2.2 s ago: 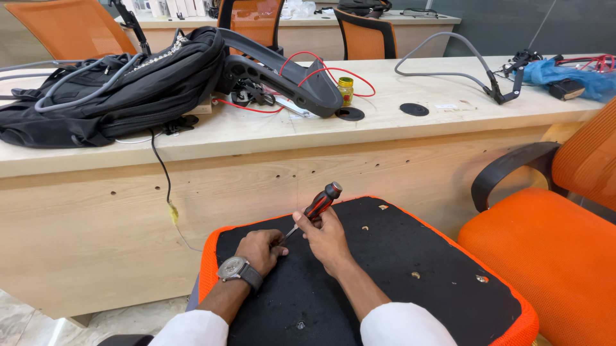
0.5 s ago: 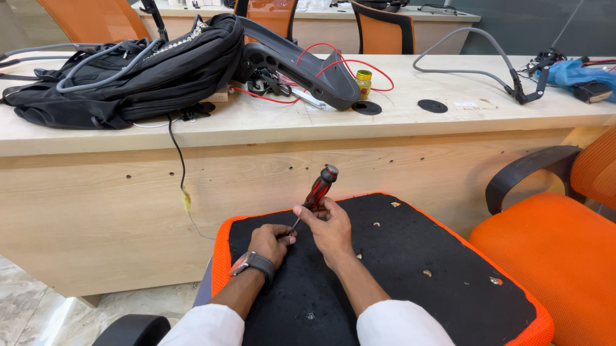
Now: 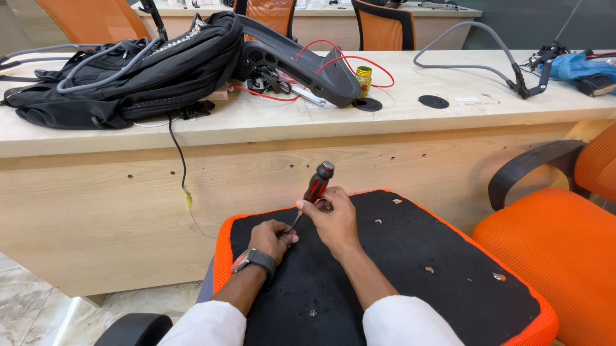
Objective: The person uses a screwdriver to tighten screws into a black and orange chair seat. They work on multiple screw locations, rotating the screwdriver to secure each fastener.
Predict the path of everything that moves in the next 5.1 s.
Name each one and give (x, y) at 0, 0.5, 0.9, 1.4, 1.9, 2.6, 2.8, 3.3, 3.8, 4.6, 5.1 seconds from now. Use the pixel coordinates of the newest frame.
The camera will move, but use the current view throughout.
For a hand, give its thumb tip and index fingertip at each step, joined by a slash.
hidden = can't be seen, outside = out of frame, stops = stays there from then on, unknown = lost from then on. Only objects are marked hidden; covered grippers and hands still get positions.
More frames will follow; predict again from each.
red and black screwdriver: (311, 195) (316, 200) (321, 204) (324, 202) (323, 197) (305, 191) (305, 190) (316, 196) (332, 216) (338, 221) (338, 230)
right hand: (298, 205)/(306, 201) (298, 214)/(307, 208) (304, 211)/(306, 208) (308, 209)/(318, 206) (305, 206)/(314, 201) (290, 202)/(300, 201) (297, 203)/(301, 188) (300, 204)/(303, 209) (317, 214)/(321, 217) (350, 236)/(361, 212) (391, 215)/(421, 211)

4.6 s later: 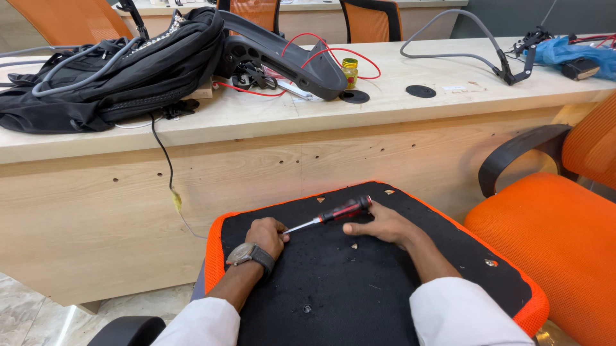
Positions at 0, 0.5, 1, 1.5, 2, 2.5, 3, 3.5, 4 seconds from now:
red and black screwdriver: (332, 216) (332, 225) (327, 234) (327, 243) (305, 193) stops
black and orange chair seat: (375, 271) (378, 271) (374, 285) stops
left hand: (285, 235)/(287, 232) (290, 236)/(289, 233) (280, 247)/(279, 246) (281, 247)/(282, 252) (282, 250)/(279, 249) stops
right hand: (344, 231)/(355, 206) (386, 208)/(415, 202) (430, 213)/(447, 222) (380, 228)/(381, 243) (304, 191)/(305, 190) (293, 206)/(293, 192) (284, 204)/(291, 202) (285, 200)/(287, 198) (290, 201)/(293, 201)

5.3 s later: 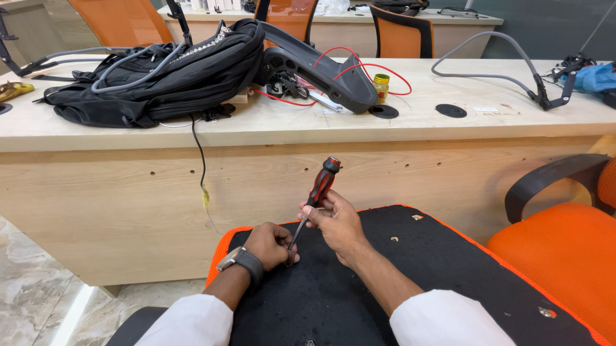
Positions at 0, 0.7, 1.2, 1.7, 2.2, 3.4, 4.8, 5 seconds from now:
red and black screwdriver: (316, 196) (308, 198) (303, 194) (314, 195) (307, 195) (314, 193) (303, 193) (310, 195)
left hand: (297, 258)/(292, 255) (296, 260)/(292, 252) (301, 260)/(290, 254) (298, 259)/(293, 251) (298, 248)/(305, 232) (295, 246)/(294, 241) (300, 257)/(287, 251) (298, 257)/(288, 250)
right hand: (305, 208)/(306, 198) (290, 211)/(301, 211) (293, 203)/(292, 203) (305, 205)/(305, 199) (296, 211)/(299, 201) (300, 206)/(304, 205) (295, 210)/(296, 199) (293, 211)/(300, 207)

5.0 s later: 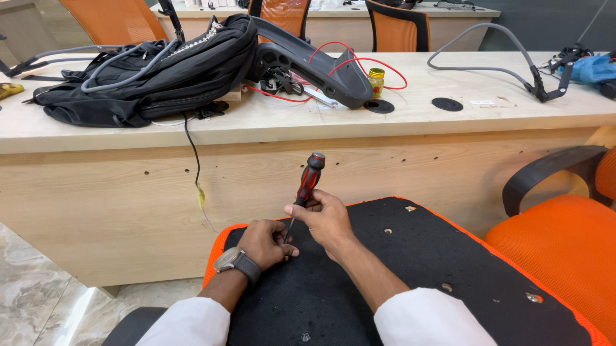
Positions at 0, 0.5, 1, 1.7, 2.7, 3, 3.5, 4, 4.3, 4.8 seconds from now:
right hand: (288, 208)/(296, 204) (284, 209)/(291, 197) (284, 205)/(287, 193) (283, 205)/(292, 195) (291, 202)/(290, 187) (285, 203)/(296, 197) (285, 203)/(297, 197) (293, 205)/(298, 194) (285, 209)/(293, 203) (288, 205)/(298, 194)

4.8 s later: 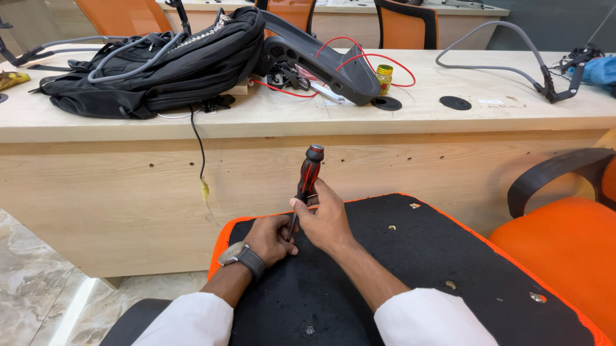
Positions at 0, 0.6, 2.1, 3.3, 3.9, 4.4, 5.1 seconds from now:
right hand: (294, 202)/(304, 191) (301, 200)/(299, 182) (284, 209)/(295, 186) (282, 210)/(293, 196) (278, 213)/(290, 196) (284, 213)/(289, 190) (283, 213)/(294, 202)

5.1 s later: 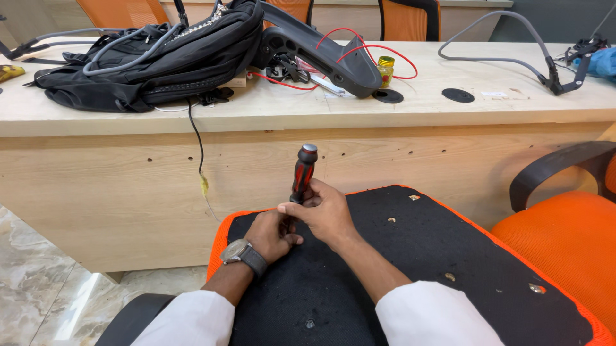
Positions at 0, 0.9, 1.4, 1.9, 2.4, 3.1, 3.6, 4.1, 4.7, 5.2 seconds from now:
red and black screwdriver: (299, 185) (318, 182) (307, 180) (287, 182) (301, 184) (307, 183) (303, 187) (300, 185) (304, 183) (311, 185)
right hand: (282, 207)/(294, 196) (296, 189)/(308, 193) (306, 193)/(301, 177) (281, 198)/(286, 179) (284, 198)/(293, 194) (292, 195)/(297, 176) (280, 203)/(295, 187) (288, 205)/(290, 184) (289, 199)/(292, 184) (290, 197)/(302, 193)

